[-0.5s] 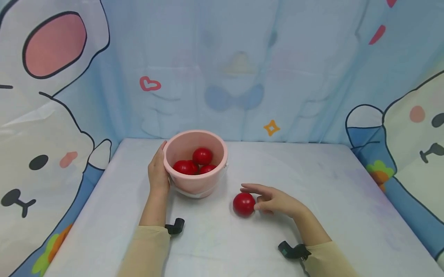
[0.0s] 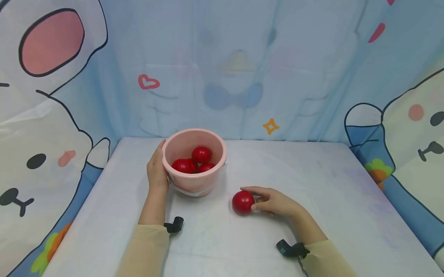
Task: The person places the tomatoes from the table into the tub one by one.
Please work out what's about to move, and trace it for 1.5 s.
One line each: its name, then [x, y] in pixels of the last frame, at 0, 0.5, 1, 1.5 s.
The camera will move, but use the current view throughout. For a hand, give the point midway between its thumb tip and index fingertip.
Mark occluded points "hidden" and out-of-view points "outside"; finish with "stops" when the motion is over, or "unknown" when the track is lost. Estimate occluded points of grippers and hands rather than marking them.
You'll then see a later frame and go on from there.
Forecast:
red tomato: [243, 202] [243, 202] [247, 193] [239, 149]
right hand: [258, 197] [257, 197] [261, 186] [255, 147]

